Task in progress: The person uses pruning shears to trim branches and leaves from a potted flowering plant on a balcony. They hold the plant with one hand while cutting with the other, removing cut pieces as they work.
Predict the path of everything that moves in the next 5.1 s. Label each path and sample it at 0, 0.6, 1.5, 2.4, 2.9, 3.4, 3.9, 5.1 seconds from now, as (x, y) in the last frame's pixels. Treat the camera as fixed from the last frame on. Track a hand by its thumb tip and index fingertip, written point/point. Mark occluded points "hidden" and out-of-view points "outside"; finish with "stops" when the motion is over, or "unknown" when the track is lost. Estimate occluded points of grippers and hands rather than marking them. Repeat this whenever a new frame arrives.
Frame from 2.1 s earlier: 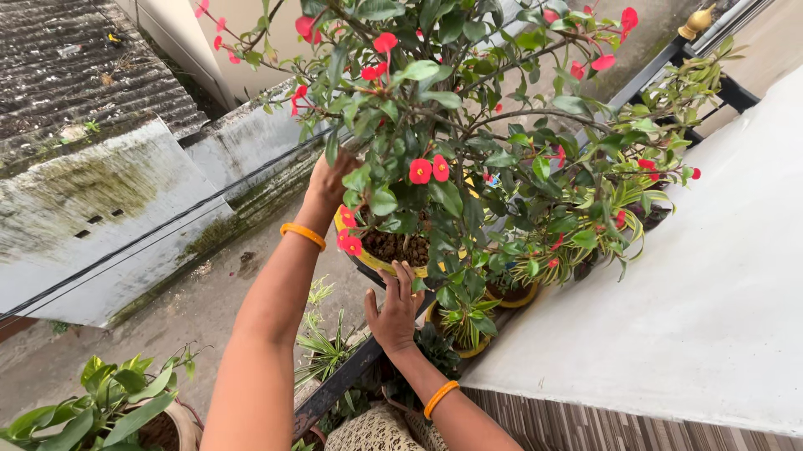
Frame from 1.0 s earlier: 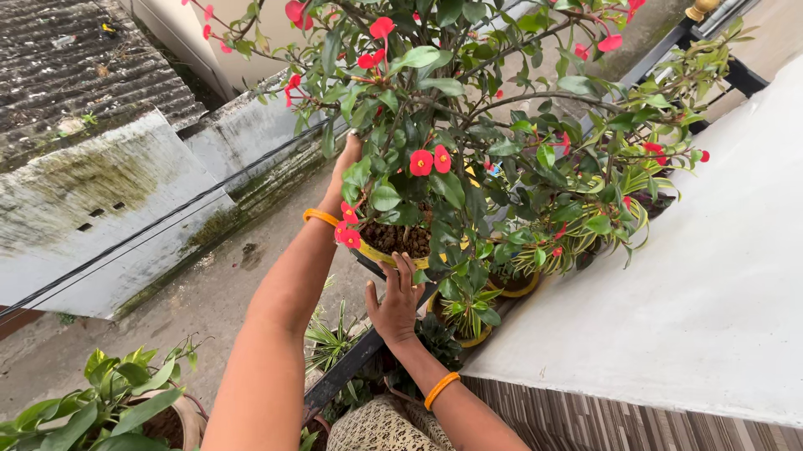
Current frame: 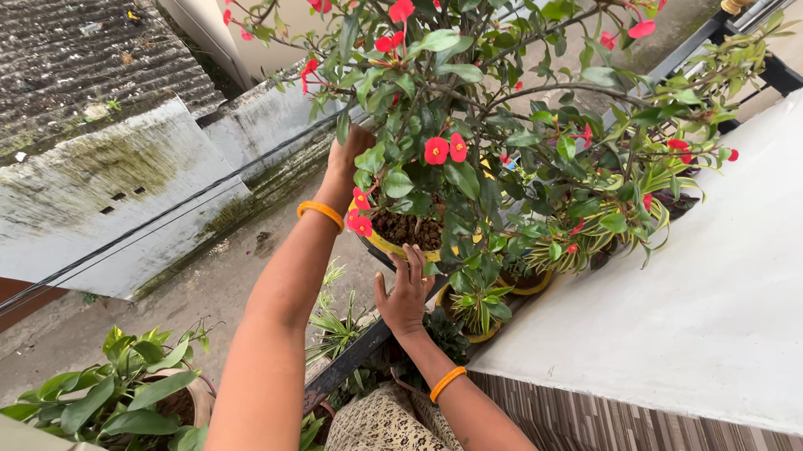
green-handled screwdriver: hidden hidden hidden hidden hidden (383, 263) (423, 247) (412, 231)
left hand: (368, 156)/(364, 152) (356, 134)/(369, 139) (375, 157)/(386, 158) (369, 166)/(367, 169) (359, 228)/(358, 232) (383, 256)/(385, 266) (404, 291)/(389, 257) (429, 307)/(395, 257)
right hand: (380, 278)/(392, 259) (380, 278)/(391, 258) (382, 279)/(393, 258) (383, 278)/(394, 258) (383, 280)/(391, 260) (407, 292)/(405, 282) (429, 271)/(434, 260) (430, 251)/(433, 237)

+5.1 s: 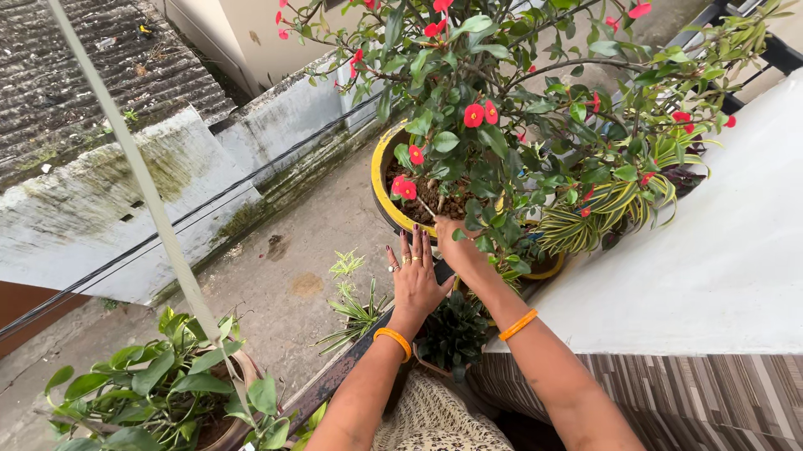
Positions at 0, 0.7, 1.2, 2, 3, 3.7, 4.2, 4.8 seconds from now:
right hand: (450, 232)/(452, 218) (423, 208)/(424, 200) (415, 210)/(419, 209) (420, 202)/(420, 202) (427, 203)/(430, 199) (444, 222)/(450, 218) (459, 236)/(466, 230) (446, 233)/(453, 227)

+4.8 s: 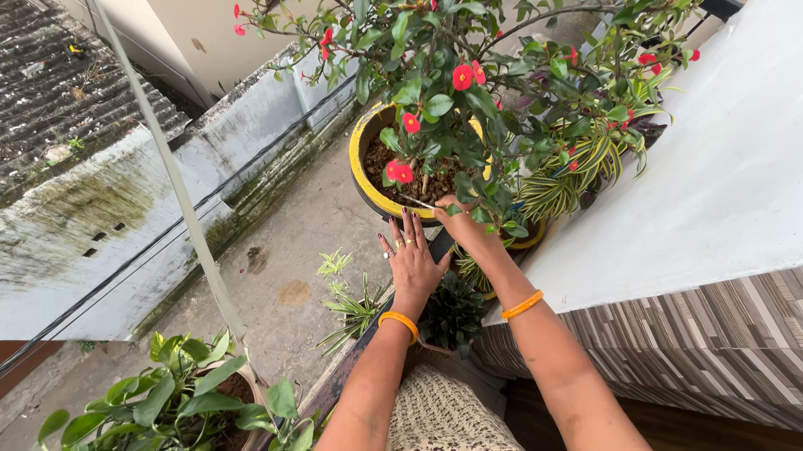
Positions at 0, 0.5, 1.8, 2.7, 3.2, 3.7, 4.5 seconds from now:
green-handled screwdriver: (429, 205) (436, 196) (440, 198) (433, 198) (422, 196) (414, 193) (424, 187)
right hand: (436, 210)/(441, 204) (445, 200)/(448, 193) (456, 206)/(461, 199) (440, 206)/(444, 200) (425, 205)/(430, 199) (411, 198)/(416, 192) (426, 196)/(434, 189)

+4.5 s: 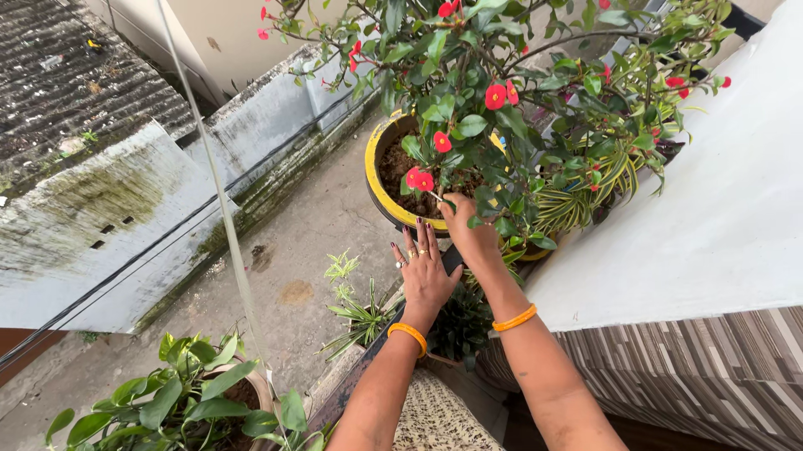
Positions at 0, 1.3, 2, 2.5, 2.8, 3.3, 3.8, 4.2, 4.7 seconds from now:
green-handled screwdriver: (439, 198) hidden hidden hidden hidden hidden (515, 207) hidden hidden
left hand: (461, 265)/(425, 224) (464, 267)/(425, 224) (463, 267)/(424, 225) (464, 266)/(425, 225) (463, 266)/(425, 225) (464, 268)/(424, 225) (464, 264)/(457, 228) stops
right hand: (441, 207)/(449, 199) (526, 219)/(529, 206) (511, 220)/(523, 219) (527, 221)/(532, 221) (501, 213)/(511, 217) (496, 217)/(507, 218) (519, 213)/(521, 204) (500, 179)/(507, 174) (479, 167)/(490, 163)

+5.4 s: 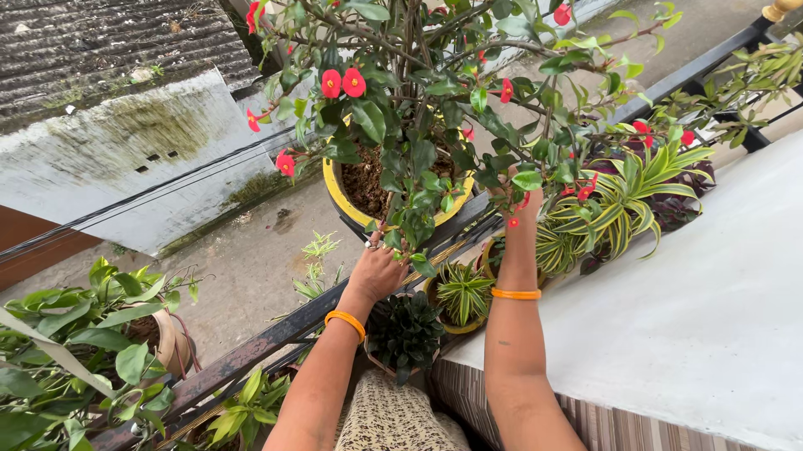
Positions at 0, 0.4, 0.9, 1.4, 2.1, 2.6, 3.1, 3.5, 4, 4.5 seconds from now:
right hand: (515, 165)/(506, 166) (468, 162)/(471, 162) (469, 195)/(484, 202) (460, 157)/(462, 160) (450, 185)/(459, 183) (448, 151)/(452, 150) (490, 157)/(476, 156) (455, 152)/(450, 152) (461, 176)/(463, 173) (449, 169)/(450, 163)

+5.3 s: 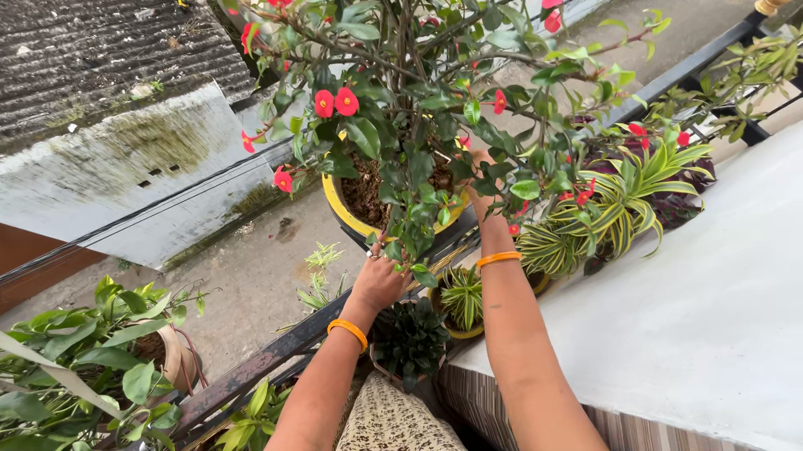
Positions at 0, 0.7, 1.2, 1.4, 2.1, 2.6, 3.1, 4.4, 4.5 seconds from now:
green-handled screwdriver: (449, 160) hidden hidden hidden (456, 179) (452, 180) (448, 181) (455, 204) (460, 210)
left hand: (410, 274)/(409, 257) (411, 278)/(411, 254) (410, 275)/(419, 248) (410, 274)/(414, 253) (410, 273)/(419, 249) (408, 272)/(420, 246) (413, 274)/(423, 242) (409, 275)/(416, 247) (410, 275)/(412, 253)
right hand: (460, 161)/(460, 160) (474, 175)/(477, 175) (463, 183)/(476, 176) (467, 184)/(477, 184) (466, 191)/(481, 195) (435, 178)/(437, 177) (460, 199)/(474, 193) (449, 204)/(454, 196) (454, 211)/(463, 201)

